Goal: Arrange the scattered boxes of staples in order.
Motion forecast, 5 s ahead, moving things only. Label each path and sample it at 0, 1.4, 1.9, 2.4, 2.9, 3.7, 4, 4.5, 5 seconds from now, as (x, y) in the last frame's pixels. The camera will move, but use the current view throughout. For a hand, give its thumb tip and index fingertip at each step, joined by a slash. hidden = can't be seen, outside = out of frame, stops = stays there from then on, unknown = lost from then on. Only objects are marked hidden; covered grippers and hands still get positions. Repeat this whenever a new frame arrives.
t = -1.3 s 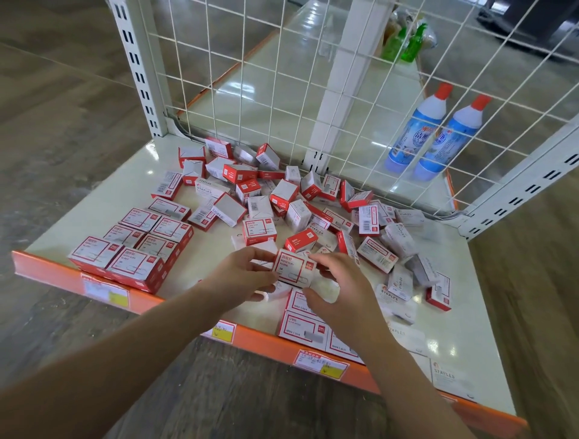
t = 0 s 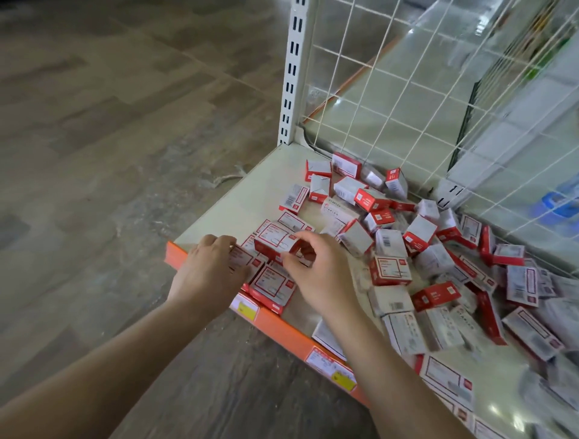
small red and white box: (277, 241) (263, 245) stops
small red and white box: (391, 271) (391, 271) (391, 270) (379, 271) (373, 269) (381, 292) (379, 293) (365, 281) (311, 262)
left hand: (247, 259)/(233, 230) (294, 264)/(298, 235) (357, 301)/(362, 279) (352, 309)/(357, 300) (350, 306)/(356, 293) (362, 286)/(364, 276) (359, 284)/(360, 275) (318, 259)/(321, 243) (274, 269)/(266, 227)
right hand: (282, 247)/(292, 224) (353, 262)/(348, 243) (400, 275)/(399, 245) (384, 275)/(382, 250) (373, 275)/(382, 254) (386, 307)/(391, 268) (387, 310)/(392, 271) (368, 292)/(375, 261) (313, 268)/(322, 241)

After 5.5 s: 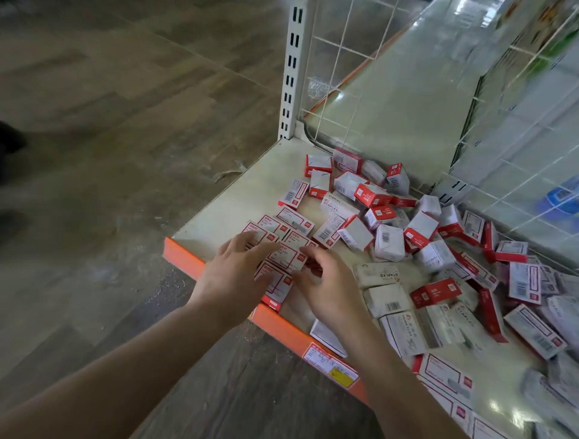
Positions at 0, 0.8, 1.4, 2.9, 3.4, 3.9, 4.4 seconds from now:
white paper clips box: (404, 334) (404, 334) (404, 334) (407, 310) (406, 315) (404, 332) (373, 356)
left hand: (274, 265)/(281, 233) (266, 255)/(281, 224) (268, 250)/(276, 216) (376, 305)/(378, 283) (377, 315)/(385, 301) (355, 315)/(360, 295) (340, 336)/(352, 314)
right hand: (294, 264)/(297, 241) (290, 268)/(297, 246) (294, 267)/(302, 249) (398, 325)/(419, 283) (401, 331)/(420, 286) (396, 342)/(409, 307) (368, 365)/(376, 330)

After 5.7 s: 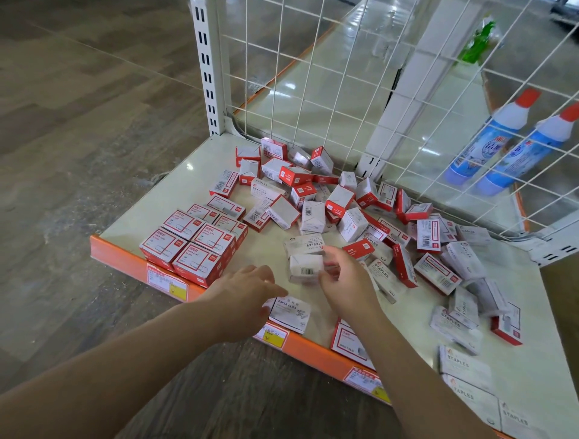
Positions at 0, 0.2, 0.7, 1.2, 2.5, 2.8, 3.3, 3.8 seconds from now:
white paper clips box: (307, 268) (305, 268) (310, 257) (303, 269) (298, 266) (286, 273) (271, 274) (269, 273)
left hand: (278, 300)/(300, 279) (279, 300)/(300, 278) (276, 277)/(287, 241) (290, 265)/(293, 242) (271, 268)/(275, 245) (255, 285)/(263, 246) (257, 293)/(266, 243) (257, 294)/(266, 244)
right hand: (317, 265)/(320, 240) (306, 269)/(312, 245) (311, 260)/(321, 244) (319, 256)/(314, 248) (302, 280)/(310, 254) (289, 282)/(298, 260) (278, 287)/(283, 259) (278, 288)/(278, 258)

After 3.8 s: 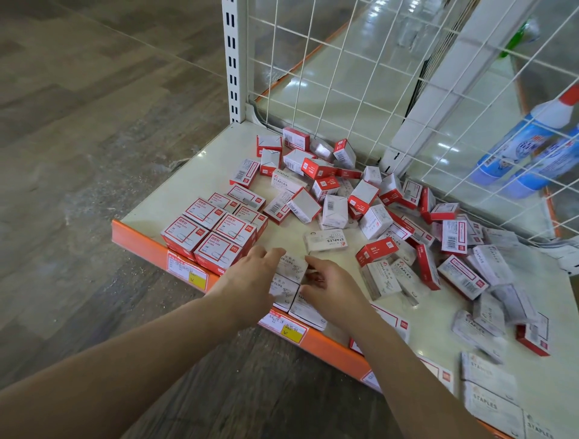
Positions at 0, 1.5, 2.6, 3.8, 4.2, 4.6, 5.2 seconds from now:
small red and white box: (376, 252) (372, 234) (332, 266) (327, 255) (292, 222) (247, 199) (223, 197)
left hand: (277, 287)/(288, 237) (304, 258)/(305, 241) (317, 271)/(325, 244) (303, 248)/(305, 227) (208, 215)/(204, 189) (204, 199)/(203, 189) (204, 198)/(205, 180)
right hand: (298, 283)/(298, 252) (379, 237)/(383, 225) (340, 279)/(341, 254) (329, 271)/(344, 245) (296, 235)/(306, 213) (249, 207)/(261, 189) (225, 205)/(234, 187)

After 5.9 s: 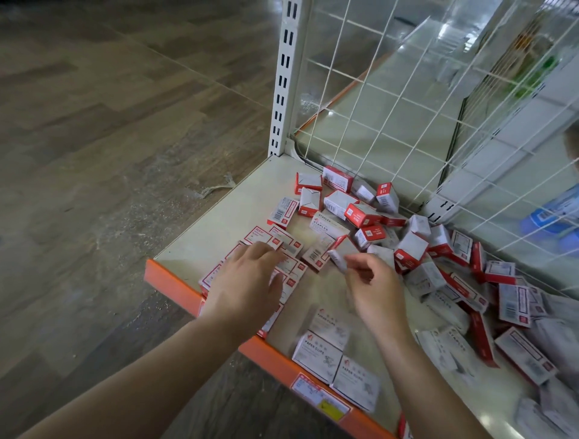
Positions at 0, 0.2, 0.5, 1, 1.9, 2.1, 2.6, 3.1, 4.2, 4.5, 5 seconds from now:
white staples box: (370, 296) (370, 296) (370, 296) (362, 303) (384, 352) (392, 371) (410, 339) (373, 325) (369, 318) (386, 317) (395, 339)
left hand: (284, 262)/(291, 238) (328, 293)/(345, 274) (342, 337)/(354, 315) (342, 336)/(355, 316) (369, 332)/(363, 326) (381, 348)/(376, 343) (381, 370)/(377, 354) (348, 333)/(356, 325) (334, 327)/(343, 305) (337, 313)/(337, 284) (368, 335)/(375, 337)
right hand: (347, 265)/(342, 252) (386, 293)/(378, 279) (389, 309)/(381, 287) (375, 308)/(374, 281) (404, 353)/(400, 313) (397, 354)/(385, 323) (426, 339)/(438, 327) (405, 356)/(400, 342) (368, 333)/(379, 320) (388, 330)/(400, 303) (403, 352)/(415, 305)

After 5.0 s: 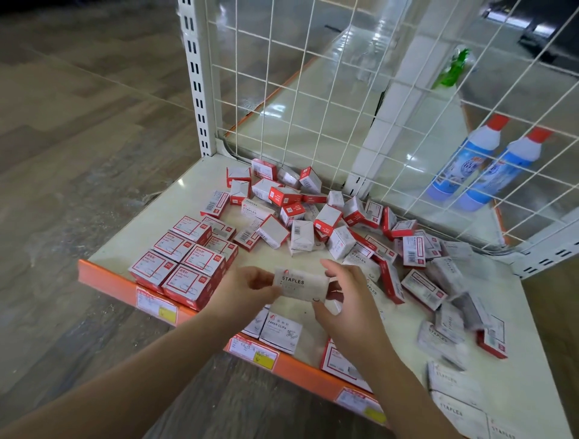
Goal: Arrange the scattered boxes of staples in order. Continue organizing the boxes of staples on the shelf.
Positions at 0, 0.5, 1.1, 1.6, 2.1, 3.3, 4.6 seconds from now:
white staples box: (301, 285) (306, 291) (355, 309) (457, 363) (516, 406) (504, 406) (504, 406)
left hand: (281, 287)/(284, 285) (286, 297)/(286, 289) (311, 313)/(313, 303) (410, 373)/(417, 347) (465, 431)/(483, 397) (469, 428)/(486, 397) (458, 410)/(473, 380)
right hand: (311, 296)/(317, 256) (321, 297)/(322, 265) (368, 320)/(370, 290) (477, 382)/(480, 349) (550, 430)/(544, 392) (518, 404)/(509, 380) (519, 415)/(511, 382)

